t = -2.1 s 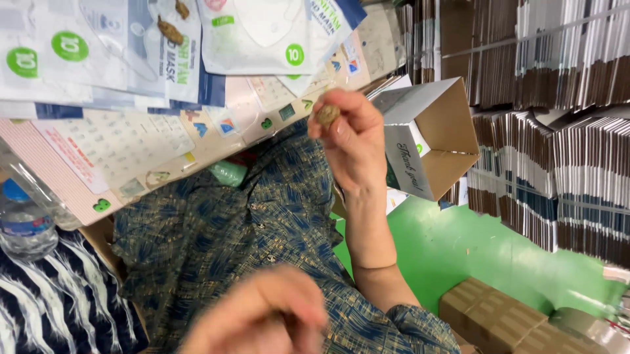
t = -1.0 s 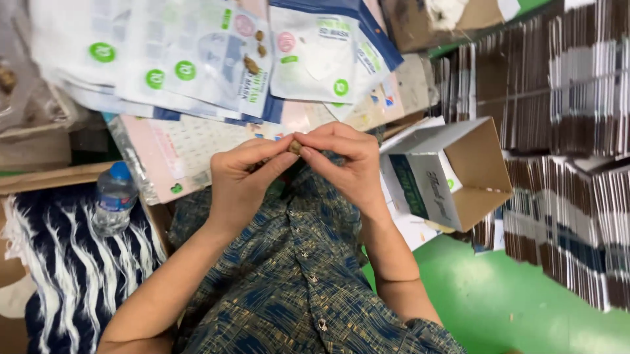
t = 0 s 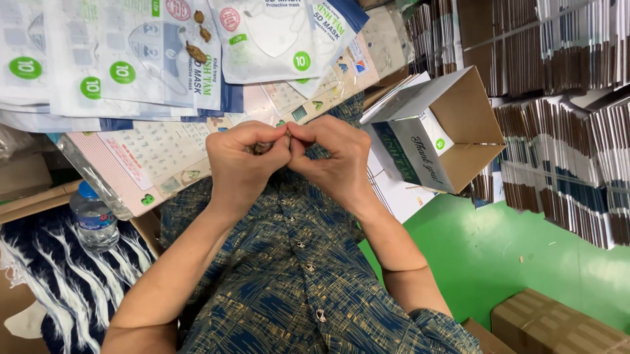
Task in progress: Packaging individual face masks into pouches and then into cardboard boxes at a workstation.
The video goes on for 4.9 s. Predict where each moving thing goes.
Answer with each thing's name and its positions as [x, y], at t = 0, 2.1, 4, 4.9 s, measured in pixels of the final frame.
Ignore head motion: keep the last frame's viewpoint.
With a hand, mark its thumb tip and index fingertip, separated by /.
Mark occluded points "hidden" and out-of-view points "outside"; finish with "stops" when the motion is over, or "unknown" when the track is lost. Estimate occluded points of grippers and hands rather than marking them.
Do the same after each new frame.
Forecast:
small round brown fruit: [288, 134] [276, 128] [418, 57] hidden
left hand: [287, 140]/[287, 133] [219, 341]/[241, 313] [418, 34]/[428, 38] [325, 56]/[325, 46]
right hand: [292, 136]/[292, 125] [291, 125]/[267, 116] unknown

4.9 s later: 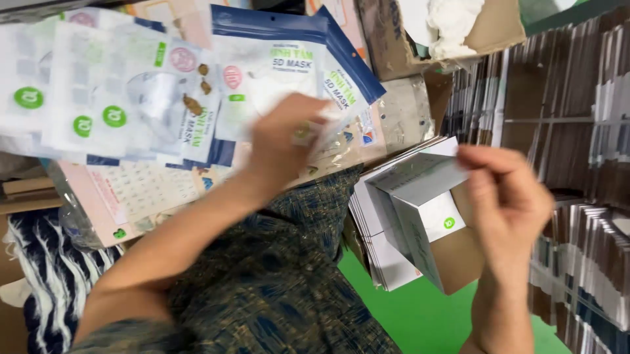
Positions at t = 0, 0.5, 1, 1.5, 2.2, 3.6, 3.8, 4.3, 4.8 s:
small round brown fruit: hidden hidden hidden outside [14, 199] [195, 183] [199, 206] hidden hidden
brown fruit peel pieces: [195, 102] [168, 62] [111, 95] hidden hidden hidden hidden hidden hidden
left hand: [328, 118]/[328, 108] [179, 107]/[164, 85] outside outside [6, 220]/outside [142, 198]/[159, 197] [150, 238]/[159, 237] outside outside
right hand: [476, 163]/[471, 152] [175, 83]/[161, 47] [105, 103]/[102, 94] outside [50, 200]/[11, 180] [235, 170]/[222, 153] [232, 212]/[225, 192] outside outside

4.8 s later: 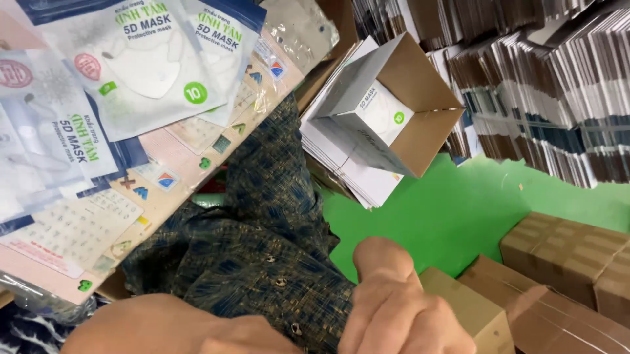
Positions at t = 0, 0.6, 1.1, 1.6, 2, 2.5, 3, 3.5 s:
stack of white face masks: hidden hidden hidden outside outside outside [219, 33] [256, 43]
left hand: outside [182, 263]/[175, 254] [203, 271]/[189, 255] outside outside [6, 76]/outside outside/[19, 18] [158, 101]/[152, 87]
right hand: outside outside [305, 198]/[282, 177] [298, 185]/[286, 176] [294, 116]/[303, 68] outside [252, 7]/outside [203, 42]/[151, 18]

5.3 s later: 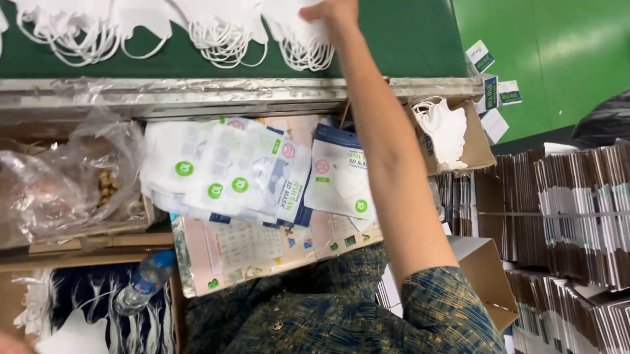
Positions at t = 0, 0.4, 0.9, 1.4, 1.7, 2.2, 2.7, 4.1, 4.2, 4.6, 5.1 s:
stack of white face masks: [298, 29] [269, 217] [318, 274] [312, 263] [317, 270] [332, 243] [352, 185] [321, 267] [335, 264] hidden hidden
white and blue mask pouch: [266, 177] [266, 177] [266, 177] [266, 177] [266, 177] [266, 177] [221, 181] [313, 233] [321, 232] [340, 240] [360, 205]
stack of white face masks: [222, 25] [222, 25] [222, 25] [222, 25] [222, 25] [222, 25] [222, 25] [222, 25] [222, 25] [222, 25] [319, 56]
left hand: [2, 315]/[13, 290] [195, 202]/[264, 202] [295, 274]/[306, 249] [300, 297]/[298, 226] [322, 281]/[290, 224] [313, 239]/[304, 217] [273, 201]/[269, 197] [342, 237]/[342, 213] [344, 239]/[339, 222] [362, 238]/[361, 229] [349, 75]/[328, 28]
right hand: [304, 10]/outside [312, 198]/[309, 196] [373, 247]/[385, 254] [319, 258]/[322, 228] [302, 274]/[313, 235] [318, 241]/[333, 218] [338, 188]/[349, 175] [353, 240]/[349, 223] [355, 246]/[350, 238] [369, 240]/[375, 238] [389, 187]/[411, 166]

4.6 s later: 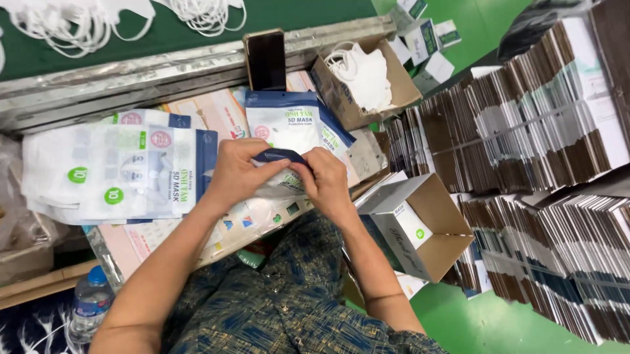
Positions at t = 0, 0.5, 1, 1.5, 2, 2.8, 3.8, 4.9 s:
white and blue mask pouch: [276, 177] [304, 125] [280, 147] stops
stack of white face masks: [207, 13] outside outside [266, 113] [243, 125] [284, 99] [181, 168] [219, 189]
left hand: [284, 164]/[281, 156] [250, 14]/outside outside [160, 101]/[197, 76] [242, 164]/[248, 144] outside [207, 198]/[197, 178] [228, 215]/[222, 200]
right hand: [292, 164]/[298, 161] [309, 113]/[319, 85] [345, 86]/[363, 56] [290, 120]/[289, 99] [297, 127]/[268, 115] [312, 124]/[321, 103] [236, 179]/[245, 146] [248, 209]/[261, 196]

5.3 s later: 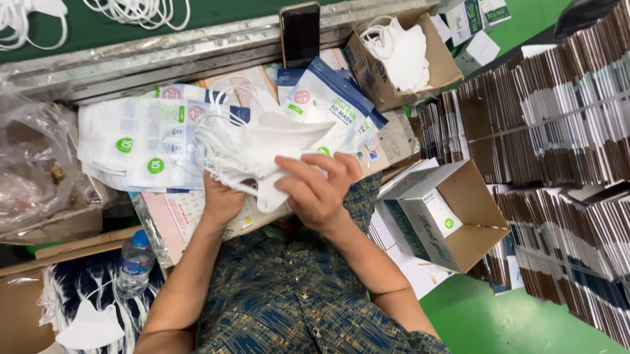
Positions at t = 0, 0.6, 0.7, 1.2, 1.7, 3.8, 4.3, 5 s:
stack of white face masks: [261, 148] [241, 127] [237, 100] outside outside hidden outside [201, 103]
stack of white face masks: [138, 10] [138, 10] [138, 10] [138, 10] [138, 10] [138, 10] outside outside
left hand: [255, 178]/[251, 163] [242, 157]/[236, 135] [239, 135]/[230, 110] outside [149, 24]/outside unknown
right hand: [284, 181]/[285, 183] [272, 148]/[283, 119] [263, 123]/[253, 79] outside [203, 14]/[212, 8] outside outside outside

